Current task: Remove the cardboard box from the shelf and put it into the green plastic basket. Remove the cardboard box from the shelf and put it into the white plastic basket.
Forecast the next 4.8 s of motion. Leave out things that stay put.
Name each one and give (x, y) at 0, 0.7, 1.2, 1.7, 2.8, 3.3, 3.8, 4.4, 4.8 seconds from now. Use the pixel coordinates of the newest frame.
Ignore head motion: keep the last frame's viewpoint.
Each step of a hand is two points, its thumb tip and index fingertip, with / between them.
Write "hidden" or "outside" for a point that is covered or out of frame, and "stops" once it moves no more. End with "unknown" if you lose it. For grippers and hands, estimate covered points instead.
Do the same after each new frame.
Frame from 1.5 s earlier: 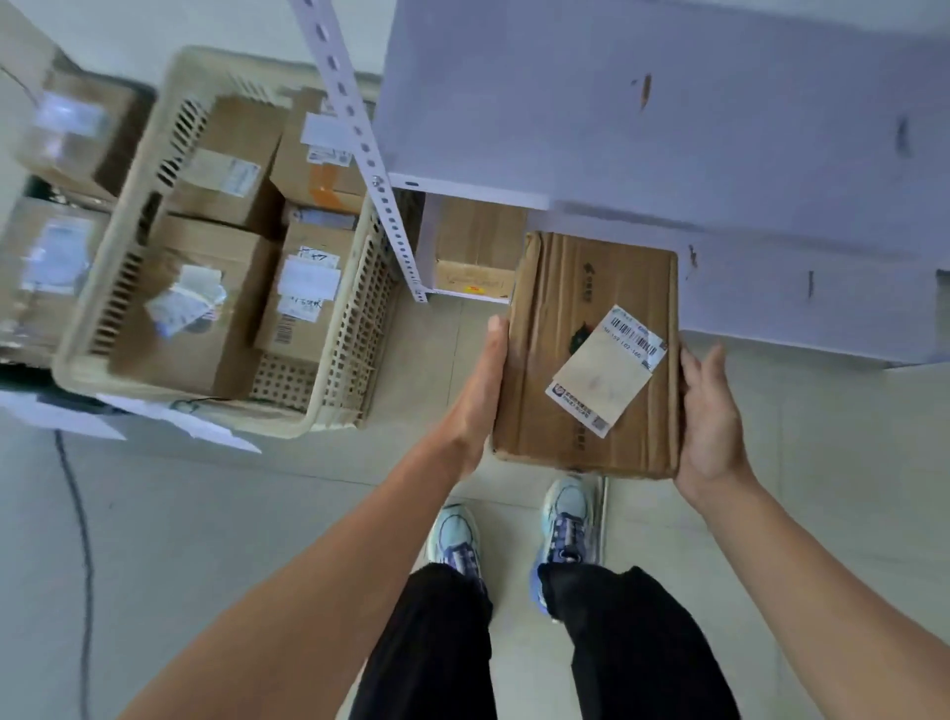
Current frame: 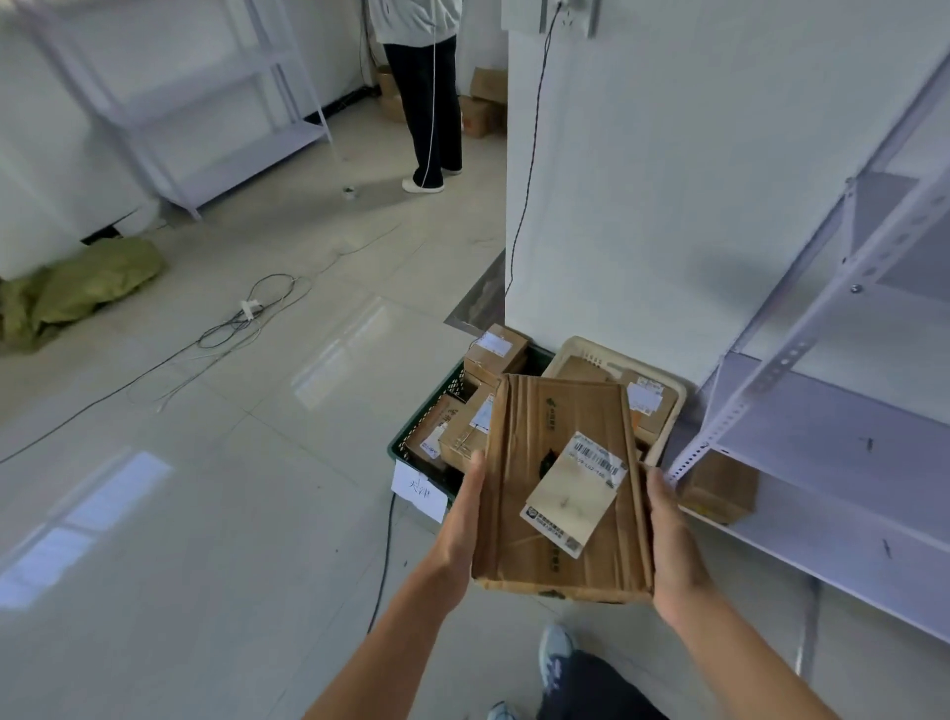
flat cardboard box with slanted white label: (564, 487) (400, 390) (410, 399) (431, 403) stops
left hand: (476, 444)/(519, 474) (354, 348)/(369, 362) (384, 368)/(395, 380) (409, 375)/(419, 389) (443, 325)/(453, 333) (486, 315)/(509, 335) (602, 402)/(613, 428) (729, 427)/(720, 446) (752, 446)/(736, 462)
right hand: (649, 466)/(613, 461) (442, 372)/(448, 386) (436, 394)/(441, 402) (441, 401)/(452, 411) (470, 350)/(491, 368) (536, 367)/(562, 375) (675, 525)/(702, 525) (860, 538)/(850, 536) (921, 559)/(904, 551)

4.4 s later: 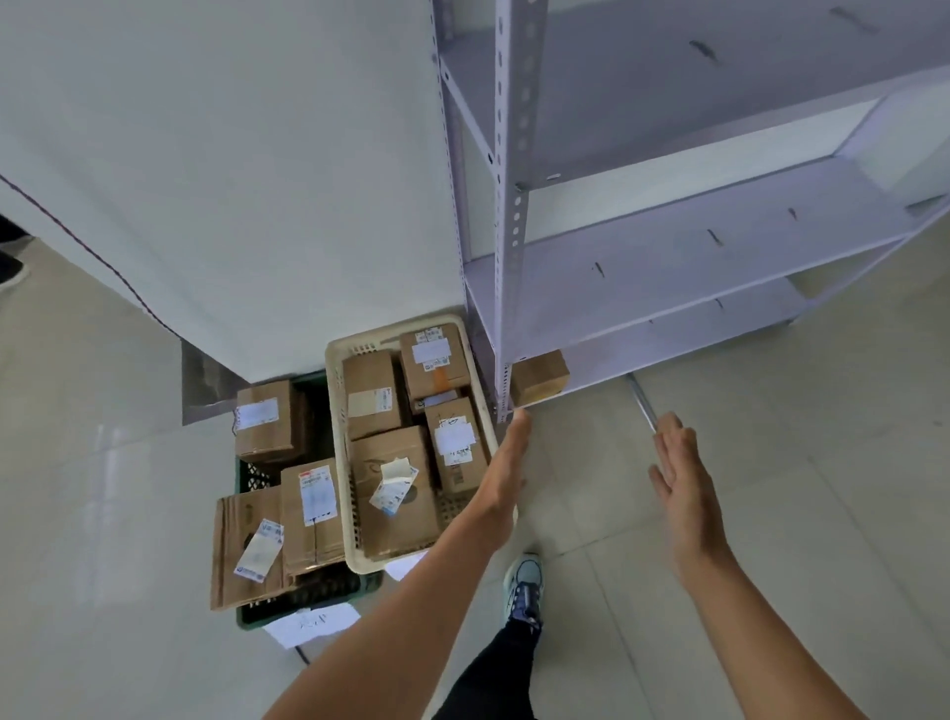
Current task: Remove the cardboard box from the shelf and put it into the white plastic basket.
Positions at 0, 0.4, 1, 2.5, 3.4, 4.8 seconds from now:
small cardboard box with red and yellow tape: (537, 376) (537, 376) (537, 376) (542, 357) (544, 371) (602, 402)
left hand: (526, 411)/(528, 412) (548, 383)/(545, 392) (564, 378)/(553, 386) (514, 359)/(523, 362) (514, 373)/(529, 373) (563, 405)/(565, 395)
right hand: (681, 435)/(663, 413) (703, 379)/(686, 371) (661, 368)/(650, 363) (579, 342)/(565, 353) (584, 349)/(573, 366) (633, 378)/(608, 384)

